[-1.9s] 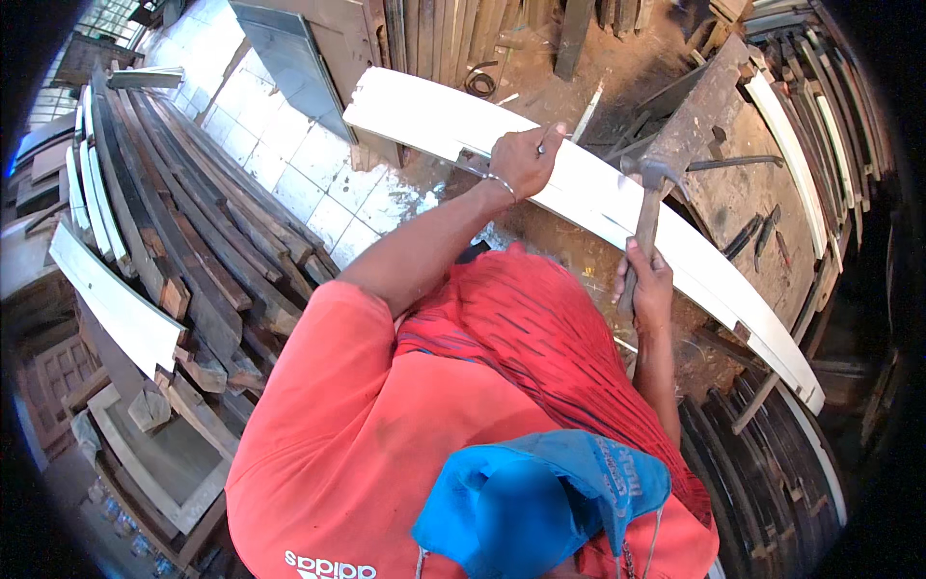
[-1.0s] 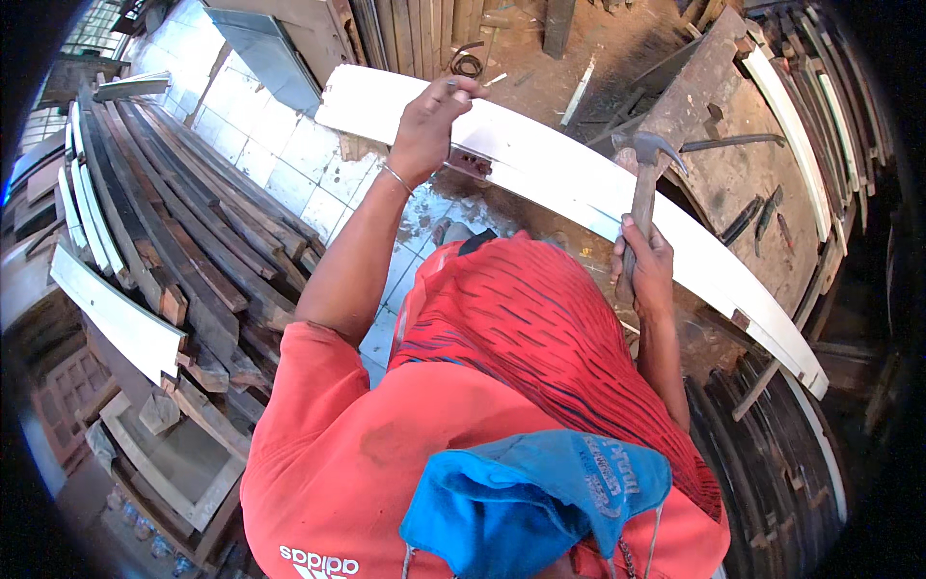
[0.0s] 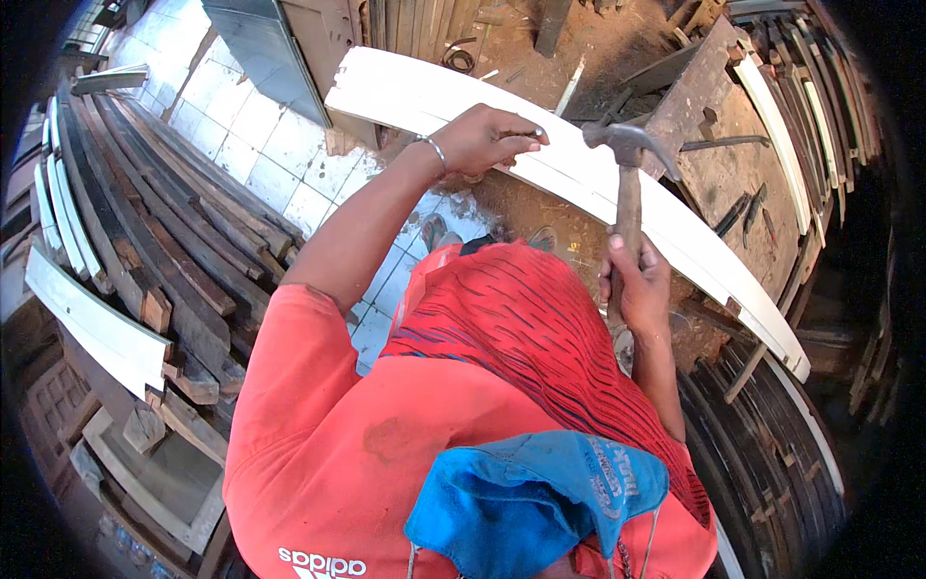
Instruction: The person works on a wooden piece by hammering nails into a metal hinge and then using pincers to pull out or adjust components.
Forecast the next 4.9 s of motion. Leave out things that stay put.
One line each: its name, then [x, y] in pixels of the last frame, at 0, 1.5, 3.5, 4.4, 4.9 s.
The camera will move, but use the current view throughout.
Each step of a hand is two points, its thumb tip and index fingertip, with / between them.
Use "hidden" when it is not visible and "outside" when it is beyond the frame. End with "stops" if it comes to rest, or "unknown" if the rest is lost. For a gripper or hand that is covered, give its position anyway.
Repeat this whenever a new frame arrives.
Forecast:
claw hammer with wooden handle: [628, 206] [638, 196] [645, 188] [630, 198] [592, 141]
long metal nail used as a punch: [519, 135] [520, 146] [422, 87] [455, 121] [480, 141]
left hand: [534, 146]/[540, 142] [364, 111]/[372, 118] [435, 97]/[438, 90] [467, 126]/[468, 118] [492, 145]/[493, 138]
right hand: [617, 238]/[610, 235] [642, 220]/[658, 202] [566, 121]/[567, 112] [627, 221]/[646, 214] [551, 198]/[571, 196]

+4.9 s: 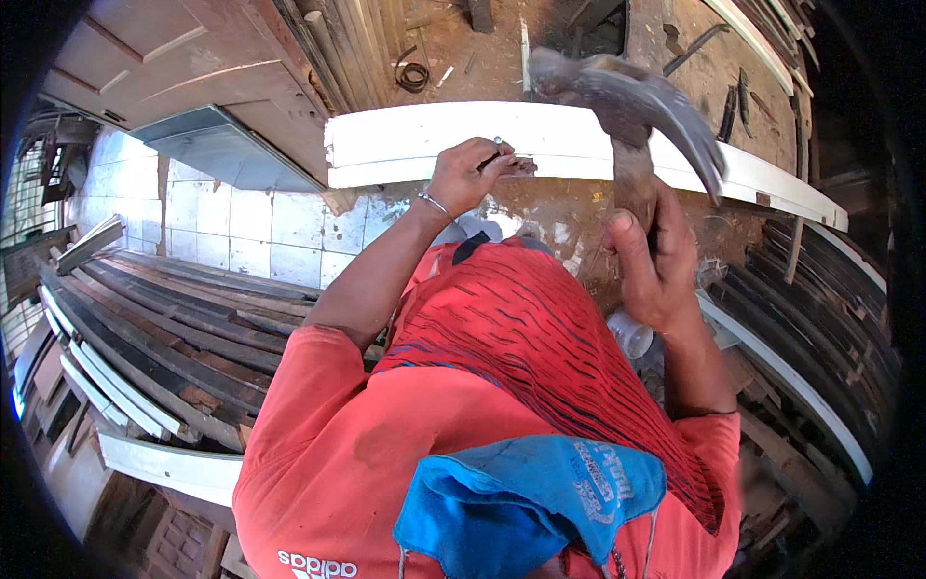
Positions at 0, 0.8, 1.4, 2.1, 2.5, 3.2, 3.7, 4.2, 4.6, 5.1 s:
claw hammer with wooden handle: [632, 162] [705, 167] [636, 145] [635, 145] [636, 144] [637, 147] [637, 147] [652, 196] [741, 229] [757, 253]
long metal nail used as a punch: [489, 158] [506, 154] [506, 146] [566, 114] [444, 167] [500, 142] [523, 127] [528, 124] [538, 136] [541, 139]
left hand: [508, 162]/[505, 154] [511, 163]/[511, 154] [504, 135]/[512, 151] [591, 97]/[571, 127] [421, 127]/[433, 160] [507, 136]/[509, 118] [544, 142]/[556, 113] [544, 139]/[560, 111] [553, 154]/[553, 149] [550, 157]/[550, 149]
right hand: [606, 214]/[616, 198] [622, 206]/[631, 174] [609, 173]/[624, 177] [611, 153]/[629, 140] [612, 154]/[633, 143] [613, 154]/[633, 141] [613, 153]/[634, 141] [624, 199]/[628, 189] [693, 237]/[692, 197] [714, 252]/[712, 205]

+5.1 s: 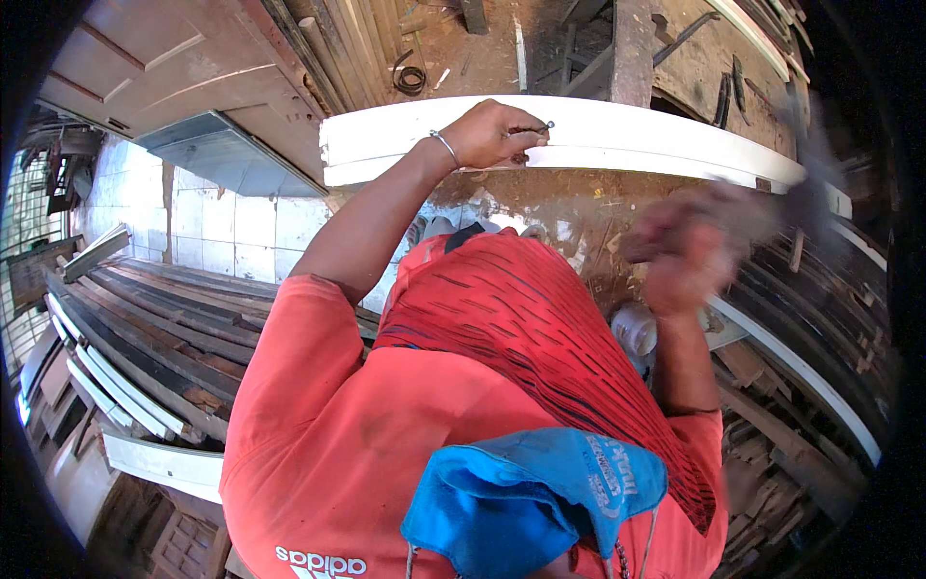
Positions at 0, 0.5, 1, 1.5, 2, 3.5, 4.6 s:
claw hammer with wooden handle: [745, 214] [645, 175] [660, 263] [642, 237] [618, 203] [634, 123] [617, 128]
long metal nail used as a punch: [530, 129] [486, 136] [520, 106] [460, 132] [467, 137] hidden [458, 160]
left hand: [536, 144]/[537, 137] [500, 140]/[505, 139] [537, 122]/[532, 122] [452, 113]/[453, 108] [488, 137]/[489, 128] [526, 141]/[501, 129] [451, 167]/[427, 177]
right hand: [703, 221]/[697, 174] [637, 193]/[623, 194] [654, 266]/[645, 266] [628, 249]/[623, 241] [603, 226]/[600, 219] [622, 138]/[638, 124] [610, 140]/[619, 120]

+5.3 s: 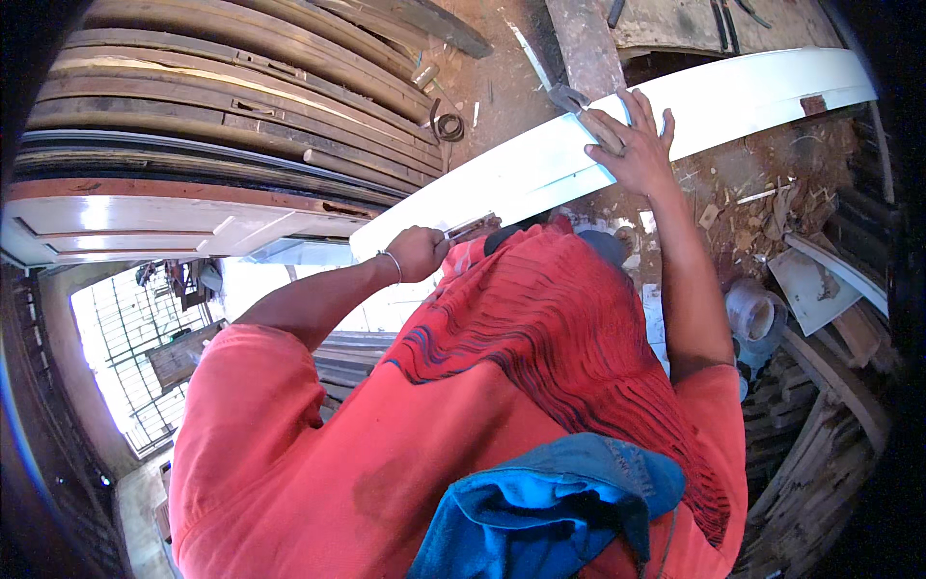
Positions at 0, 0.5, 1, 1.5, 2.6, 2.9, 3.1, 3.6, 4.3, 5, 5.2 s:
claw hammer with wooden handle: [598, 127] [605, 127] [611, 125] [607, 126] [726, 162] [736, 207] [727, 222] [632, 241] [569, 240] [514, 215] [495, 220]
long metal nail used as a punch: [460, 233] [459, 238] [465, 235] [461, 239] [447, 212] [415, 212] [401, 188] [453, 195] [455, 187] [470, 186] [473, 186]
left hand: [451, 246]/[437, 256] [451, 252]/[438, 261] [450, 251]/[442, 262] [433, 253]/[439, 247] [445, 214]/[453, 209] [415, 206]/[417, 200] [398, 188]/[388, 169] [460, 197]/[455, 171] [462, 193]/[463, 161] [477, 203]/[481, 195] [478, 202]/[482, 193]
right hand: [593, 152]/[597, 116] [598, 155]/[605, 117] [601, 153]/[605, 116] [598, 151]/[603, 117] [728, 133]/[721, 133] [731, 178]/[732, 175] [708, 199]/[712, 198] [603, 257]/[616, 228] [547, 266]/[564, 243] [496, 250]/[518, 206] [481, 254]/[486, 201]

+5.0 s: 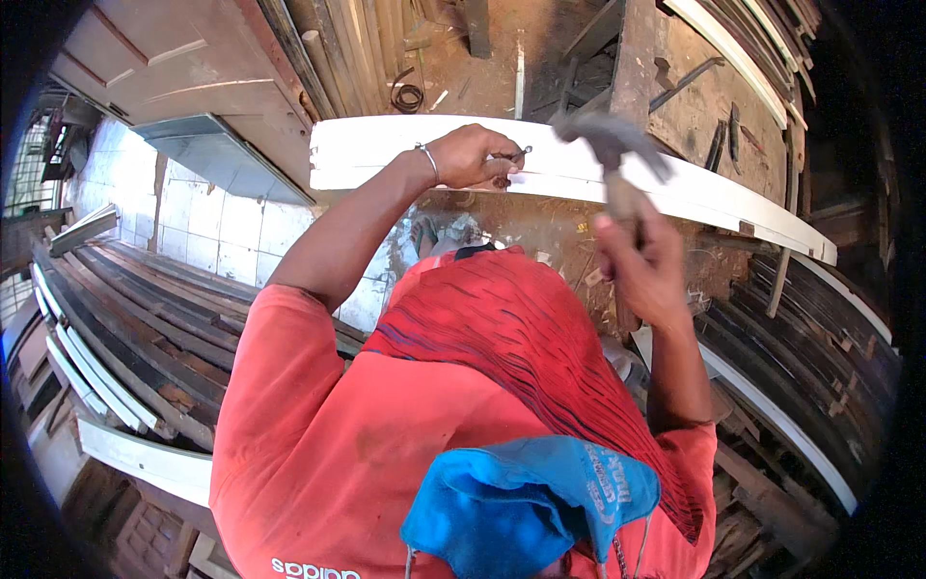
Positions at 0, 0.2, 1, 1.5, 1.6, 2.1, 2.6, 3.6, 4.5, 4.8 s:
claw hammer with wooden handle: [619, 200] [637, 196] [647, 225] [634, 178] [635, 178] [641, 183] [644, 182] [649, 179] stops
long metal nail used as a punch: [511, 153] [514, 155] [508, 160] [509, 143] [511, 147] [468, 172] [554, 147] [513, 161] [438, 166] [426, 174]
left hand: [510, 171]/[513, 167] [512, 171]/[515, 166] [526, 140]/[523, 159] [537, 129]/[522, 164] [544, 138]/[523, 172] [393, 136]/[420, 174] [575, 151]/[561, 147] [507, 176]/[510, 158] [459, 160]/[452, 156] [433, 164]/[426, 163]
right hand: [602, 219]/[607, 194] [613, 215]/[624, 178] [628, 232]/[627, 227] [636, 196]/[648, 176] [638, 194]/[652, 168] [640, 198]/[651, 168] [650, 197]/[653, 173] [656, 195]/[657, 170] stops

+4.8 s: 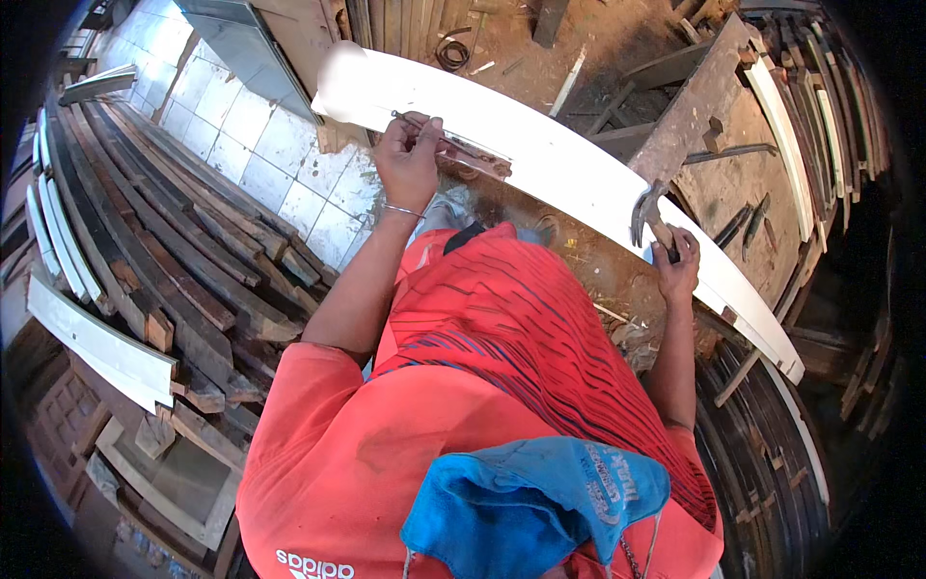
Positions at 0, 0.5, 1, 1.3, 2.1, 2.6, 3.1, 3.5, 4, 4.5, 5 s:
claw hammer with wooden handle: [658, 229] [656, 229] [656, 227] [658, 215] [603, 138] [755, 154] [643, 181] [643, 211] stops
long metal nail used as a punch: [430, 133] [438, 133] [441, 141] [441, 133] [479, 142] [480, 142] [494, 110] [477, 135] [461, 157] [451, 159] [470, 160]
left hand: [441, 126]/[435, 121] [438, 115]/[428, 118] [426, 132]/[416, 123] [448, 134]/[438, 117] [489, 150]/[489, 143] [493, 152]/[495, 145] [514, 136]/[495, 120] [487, 162]/[474, 157] [446, 161]/[420, 159] [436, 159]/[405, 153] [457, 167]/[436, 167]
right hand: [658, 246]/[671, 227] [656, 245]/[668, 225] [660, 244]/[671, 224] [656, 230]/[665, 213] [619, 181]/[594, 178] [758, 213]/[672, 120] [629, 198]/[639, 194] [639, 226]/[658, 211] [631, 231]/[652, 218] [634, 228]/[654, 215] [641, 232]/[658, 216]

